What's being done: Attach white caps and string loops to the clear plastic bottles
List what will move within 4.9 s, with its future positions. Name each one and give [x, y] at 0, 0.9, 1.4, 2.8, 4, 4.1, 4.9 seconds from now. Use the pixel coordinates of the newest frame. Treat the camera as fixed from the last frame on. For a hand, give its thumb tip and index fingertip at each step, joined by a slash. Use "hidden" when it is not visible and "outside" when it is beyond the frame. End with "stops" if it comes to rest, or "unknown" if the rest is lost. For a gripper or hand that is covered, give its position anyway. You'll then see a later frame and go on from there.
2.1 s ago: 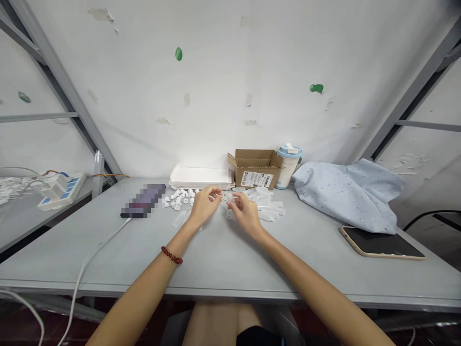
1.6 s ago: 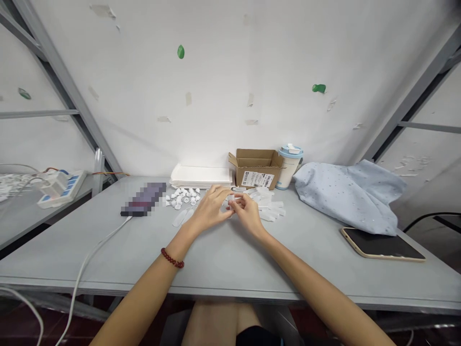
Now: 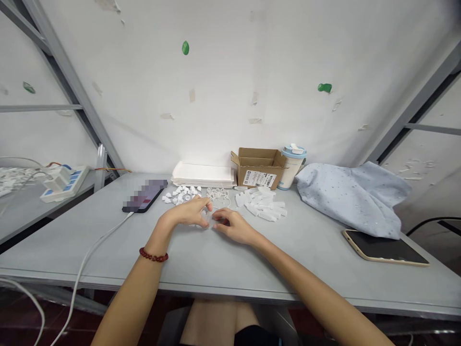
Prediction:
clear plastic bottle: hidden hidden [235, 201] [230, 201] [230, 202] [230, 202] [218, 213]
left hand: [206, 226]/[209, 212] [227, 214]/[233, 212] [227, 205]/[229, 208] [225, 200]/[230, 194] [231, 208]/[236, 196] [231, 208]/[236, 196] [218, 224]/[224, 209]
right hand: [215, 227]/[210, 222] [242, 201]/[234, 196] [239, 207]/[235, 206] [229, 206]/[227, 193] [231, 202]/[230, 196] [231, 203]/[230, 196] [223, 218]/[220, 212]

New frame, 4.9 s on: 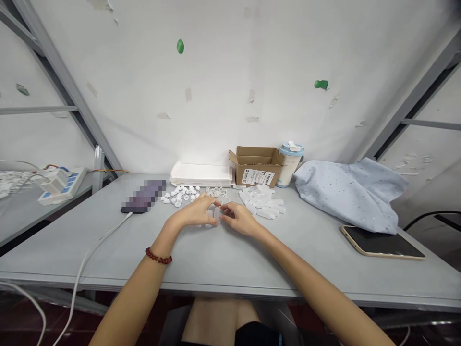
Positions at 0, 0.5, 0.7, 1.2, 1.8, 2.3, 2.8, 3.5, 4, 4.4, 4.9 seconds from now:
left hand: [217, 223]/[222, 208] [214, 227]/[216, 207] [210, 230]/[213, 211] [208, 227]/[212, 211] [213, 228]/[212, 212] [217, 207]/[213, 205] [223, 203]/[226, 206] [226, 200]/[226, 204] [224, 199]/[224, 199] [220, 197]/[222, 200] [218, 195]/[225, 193]
right hand: [222, 217]/[219, 211] [219, 228]/[217, 213] [217, 229]/[217, 213] [216, 228]/[216, 215] [215, 228]/[215, 215] [215, 227]/[216, 214] [245, 199]/[240, 196] [243, 201]/[239, 205] [242, 198]/[236, 198] stops

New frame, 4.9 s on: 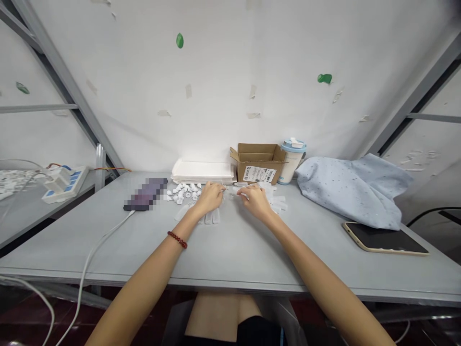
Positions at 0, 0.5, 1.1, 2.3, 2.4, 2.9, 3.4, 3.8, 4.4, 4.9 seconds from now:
clear plastic bottle: [241, 196] [239, 194] [228, 191] [229, 196] [229, 196] [232, 197] [233, 197] [233, 200] [231, 206] [225, 213]
left hand: [220, 192]/[227, 191] [221, 184]/[221, 181] [222, 185]/[222, 184] [231, 193]/[229, 196] [232, 195]/[230, 196] [230, 195]/[232, 193] [235, 206]/[238, 186] [235, 209]/[237, 192] [234, 218]/[234, 199] [227, 224]/[230, 202]
right hand: [243, 196]/[237, 196] [239, 195]/[233, 196] [234, 195]/[233, 194] [231, 201]/[228, 191] [231, 201]/[228, 191] [230, 196]/[228, 192] [234, 192]/[231, 193] [236, 190]/[230, 196] [235, 199]/[231, 202] [231, 210]/[226, 211]

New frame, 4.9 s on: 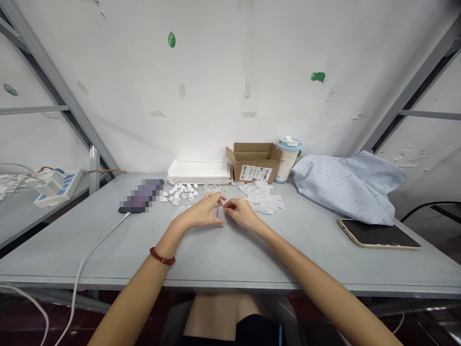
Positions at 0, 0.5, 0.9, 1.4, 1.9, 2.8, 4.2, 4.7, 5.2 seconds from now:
clear plastic bottle: hidden hidden hidden hidden hidden [246, 201] [236, 197] [234, 197] [230, 195]
left hand: [224, 224]/[226, 202] [221, 224]/[225, 207] [219, 223]/[224, 207] [222, 206]/[220, 202] [208, 197]/[220, 195] [209, 199]/[221, 195] [217, 185]/[217, 183] [218, 187]/[218, 185] [224, 189]/[221, 189]
right hand: [227, 209]/[222, 211] [225, 213]/[221, 213] [225, 214]/[221, 213] [227, 209]/[224, 208] [258, 203]/[256, 203] [249, 206]/[251, 204] [239, 200]/[238, 196] [237, 201]/[236, 196] [233, 200]/[230, 189]

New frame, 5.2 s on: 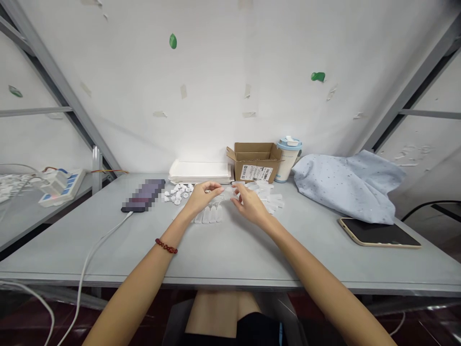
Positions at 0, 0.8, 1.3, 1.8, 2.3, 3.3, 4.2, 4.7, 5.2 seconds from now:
clear plastic bottle: [231, 194] [229, 197] [228, 197] [229, 197] [229, 196] [230, 196] [225, 209] [225, 213] [224, 214]
left hand: [225, 188]/[222, 189] [226, 191]/[222, 188] [227, 192]/[227, 193] [229, 192]/[229, 195] [230, 193]/[230, 201] [231, 202]/[235, 188] [229, 218]/[230, 204] [228, 222]/[230, 207] [225, 223]/[229, 208]
right hand: [234, 199]/[231, 188] [229, 204]/[225, 192] [229, 203]/[224, 193] [229, 202]/[225, 193] [226, 202]/[227, 194] [230, 197]/[231, 192] [228, 207]/[226, 210] [229, 208]/[227, 213] [228, 210]/[227, 214]

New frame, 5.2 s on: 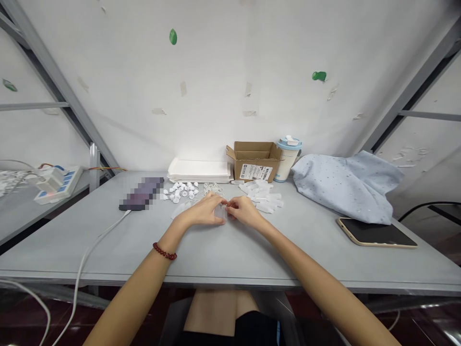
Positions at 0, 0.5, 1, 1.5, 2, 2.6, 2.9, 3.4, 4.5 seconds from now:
clear plastic bottle: hidden hidden hidden hidden hidden hidden [241, 193] [240, 192] [227, 190]
left hand: [224, 222]/[228, 207] [223, 221]/[228, 207] [222, 199]/[223, 199] [210, 189]/[215, 186] [216, 192]/[219, 189] [217, 193]/[221, 190] [218, 194]/[221, 193] [210, 184]/[216, 181] [217, 188]/[219, 184]
right hand: [227, 208]/[226, 213] [228, 209]/[226, 212] [228, 208]/[226, 212] [243, 192]/[238, 191] [251, 191]/[245, 187] [246, 196]/[242, 194] [242, 197]/[240, 196] [245, 193]/[238, 191] [229, 193]/[235, 190]

